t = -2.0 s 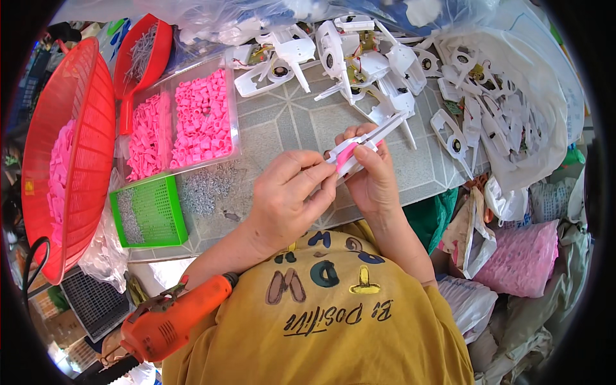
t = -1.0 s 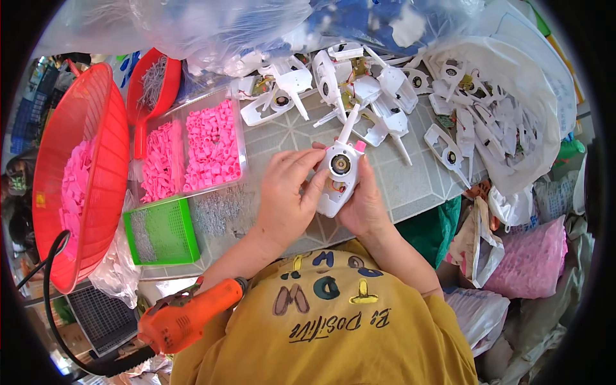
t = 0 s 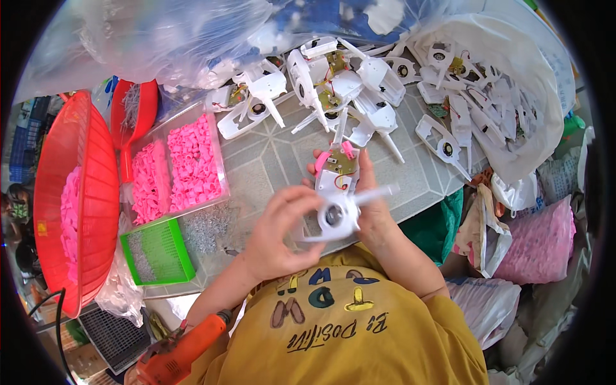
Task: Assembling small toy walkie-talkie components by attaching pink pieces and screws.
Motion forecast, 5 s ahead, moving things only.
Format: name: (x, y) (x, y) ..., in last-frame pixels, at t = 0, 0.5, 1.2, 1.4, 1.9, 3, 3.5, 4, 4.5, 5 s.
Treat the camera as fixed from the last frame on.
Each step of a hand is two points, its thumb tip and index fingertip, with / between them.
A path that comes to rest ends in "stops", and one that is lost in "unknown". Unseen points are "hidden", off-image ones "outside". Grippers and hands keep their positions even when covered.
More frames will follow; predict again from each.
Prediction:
white toy walkie-talkie body: (338, 171) (325, 191) (322, 192) (322, 192) (322, 192) (328, 186) stops
white front shell with speaker: (328, 217) (323, 233) (321, 234) (320, 234) (320, 234) (320, 227) stops
long pink side button: (321, 161) (313, 170) (301, 184) (299, 185) (300, 184) (311, 171) (299, 169) (305, 175) (309, 172) (311, 170)
left hand: (318, 241)/(322, 201) (315, 166)/(322, 150) (315, 158)/(318, 150) (318, 161)/(321, 155) (320, 154)/(322, 149) (303, 180)/(301, 170) (295, 171)/(296, 158) (300, 178)/(303, 166) (305, 175)/(307, 163) (308, 175)/(310, 163)
right hand: (365, 145)/(326, 148) (349, 150)/(307, 167) (342, 152)/(301, 174) (342, 152)/(301, 173) (342, 152)/(299, 176) (342, 153)/(311, 163) (333, 171)/(313, 155) (332, 171)/(318, 156) (330, 173)/(319, 158) (333, 177)/(316, 157)

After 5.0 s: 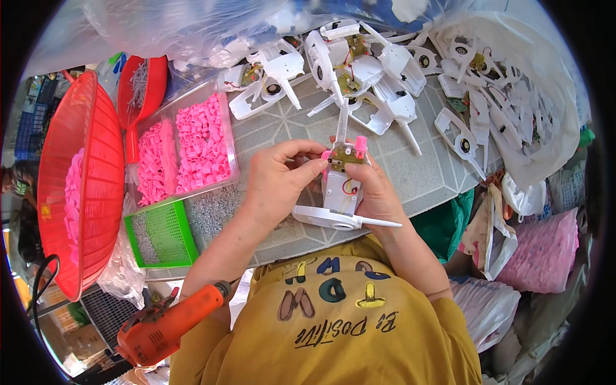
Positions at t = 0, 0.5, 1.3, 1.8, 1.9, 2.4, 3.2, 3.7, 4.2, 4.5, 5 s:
white toy walkie-talkie body: (343, 178) (342, 178) (364, 167) (349, 168) (349, 168) (345, 164) (341, 163) (341, 164) (340, 163) (343, 171) (349, 176)
white front shell with speaker: (328, 218) (332, 221) (335, 192) (321, 178) (322, 178) (323, 177) (320, 176) (322, 178) (318, 178) (328, 183) (338, 178)
long pink side button: (325, 156) (330, 154) (347, 143) (335, 155) (336, 155) (334, 154) (331, 152) (333, 155) hidden hidden hidden
left hand: (323, 162)/(324, 149) (323, 165)/(323, 152) (333, 222)/(325, 170) (320, 203)/(315, 154) (320, 204)/(318, 156) (318, 202)/(317, 156) (318, 200)/(315, 156) (321, 201)/(316, 156) (316, 203)/(315, 154) (322, 207)/(322, 160) (334, 211)/(329, 161)
right hand: (349, 166)/(331, 144) (359, 151)/(334, 144) (356, 163)/(356, 129) (339, 169)/(342, 136) (338, 170)/(341, 136) (331, 165)/(337, 142) (338, 163)/(337, 141) (337, 164)/(337, 145) (334, 161)/(336, 144) (339, 164)/(338, 151) (340, 174)/(346, 152)

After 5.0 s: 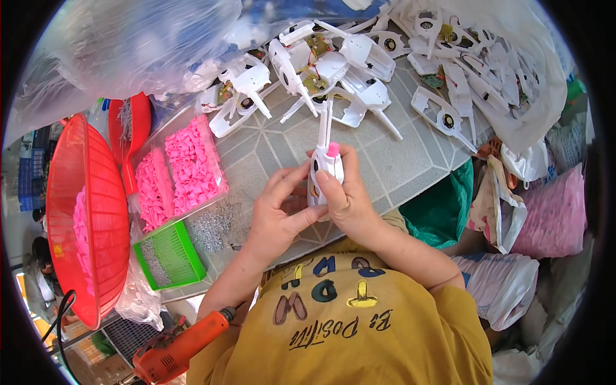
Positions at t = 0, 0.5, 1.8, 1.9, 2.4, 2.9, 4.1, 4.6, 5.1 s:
white toy walkie-talkie body: (329, 173) (326, 170) (357, 167) (357, 166) (354, 172) (355, 175) (355, 176) stops
white front shell with speaker: (319, 177) (324, 174) (363, 173) (362, 173) (358, 178) (360, 180) (361, 183) (359, 181) (354, 186)
long pink side button: hidden (306, 152) (365, 152) (364, 153) (341, 176) (338, 180) stops
left hand: (321, 210)/(308, 162) (323, 202)/(307, 161) (343, 213)/(333, 195) (345, 214)/(335, 197) (327, 193)/(322, 173) (328, 190)/(329, 180) (328, 193)/(324, 186) stops
right hand: (317, 173)/(323, 151) (328, 160)/(319, 138) (381, 147)/(364, 132) (380, 149)/(363, 133) (359, 182)/(352, 149) (347, 195)/(345, 163) (342, 193)/(341, 168) (343, 193)/(344, 167) (356, 216)/(341, 165)

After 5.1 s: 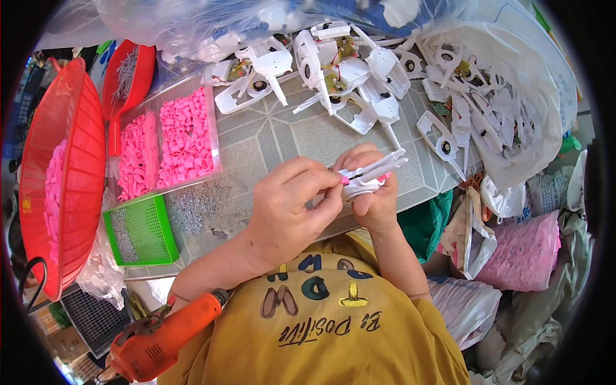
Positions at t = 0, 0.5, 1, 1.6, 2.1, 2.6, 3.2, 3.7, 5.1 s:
white toy walkie-talkie body: (360, 181) (357, 183) (359, 181) (361, 179) (362, 181) (354, 180) (350, 179) (364, 170) (344, 183)
white front shell with speaker: (362, 189) (360, 190) (362, 188) (366, 183) (364, 187) (358, 186) (354, 186) (371, 177) (344, 189)
long pink side button: (345, 180) (341, 181) (344, 181) (346, 183) (346, 184) (341, 182) (348, 171) (377, 145) hidden
left hand: (335, 189)/(334, 181) (330, 189)/(329, 184) (334, 190)/(333, 188) (334, 191)/(333, 190) (337, 195)/(336, 191) (342, 197)/(339, 169) (345, 198)/(339, 159) (354, 215)/(340, 193) (325, 177)/(322, 147)
right hand: (360, 218)/(349, 167) (360, 217)/(348, 166) (346, 199)/(350, 167) (350, 193)/(350, 170) (349, 202)/(353, 169) (371, 191)/(355, 163) (364, 183)/(361, 154) (403, 145)/(384, 130) (326, 197)/(328, 174)

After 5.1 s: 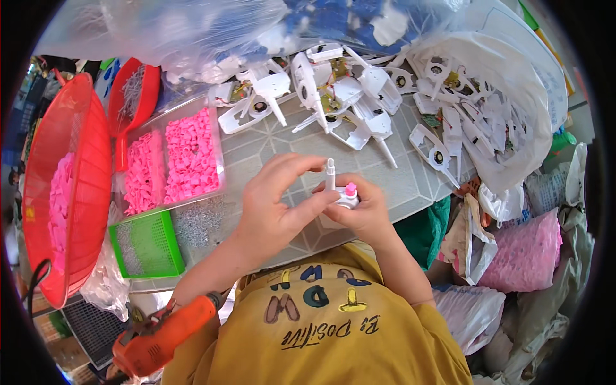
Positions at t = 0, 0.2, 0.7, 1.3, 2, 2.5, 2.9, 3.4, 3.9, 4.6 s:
white toy walkie-talkie body: (340, 196) (331, 197) (329, 194) (327, 208) (321, 224) (316, 231) (316, 235) (314, 238) stops
white front shell with speaker: (340, 202) (331, 203) (329, 200) (326, 216) (322, 229) (318, 234) (318, 237) (315, 241) stops
long pink side button: hidden hidden hidden hidden (303, 222) (299, 227) (299, 230) (294, 236) stops
left hand: (321, 192)/(318, 164) (315, 181)/(310, 163) (317, 176)/(309, 165) (314, 176)/(313, 165) (312, 181)/(307, 173) (181, 131)/(186, 122) (198, 128)/(197, 123) (274, 179)/(279, 171) (275, 178)/(284, 173) (271, 185)/(280, 180)
right hand: (323, 210)/(325, 189) (312, 207)/(316, 190) (311, 200)/(318, 183) (313, 208)/(317, 192) (310, 205)/(303, 200) (304, 205)/(300, 207) (303, 209)/(299, 214) (297, 216)/(293, 215) (294, 218)/(292, 215) (290, 223)/(291, 220)

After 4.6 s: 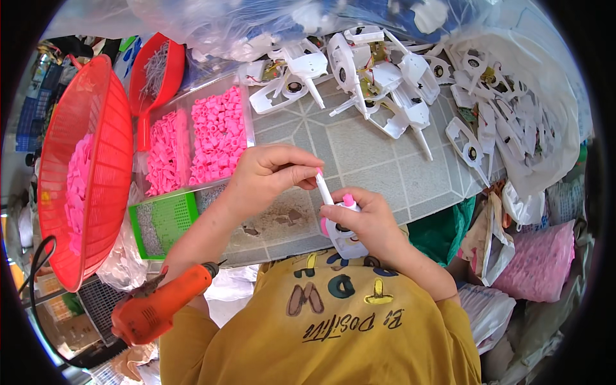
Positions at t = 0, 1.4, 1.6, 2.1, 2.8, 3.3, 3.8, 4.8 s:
small pink antenna cap: (319, 170) (312, 163) (315, 170) (321, 168) (330, 165) (335, 170) (338, 168) (337, 192)
left hand: (308, 169)/(318, 164) (306, 161)/(315, 157) (317, 172)/(323, 166) (328, 177)/(332, 172) (321, 167)/(328, 158) (326, 171)/(332, 164) (327, 173)/(332, 163) (324, 190)/(334, 183)
right hand: (325, 210)/(325, 206) (325, 212)/(325, 207) (329, 207)/(328, 203) (330, 201)/(325, 191) (334, 197)/(325, 170) (337, 190)/(328, 175) (345, 188)/(332, 183) (332, 198)/(345, 192)

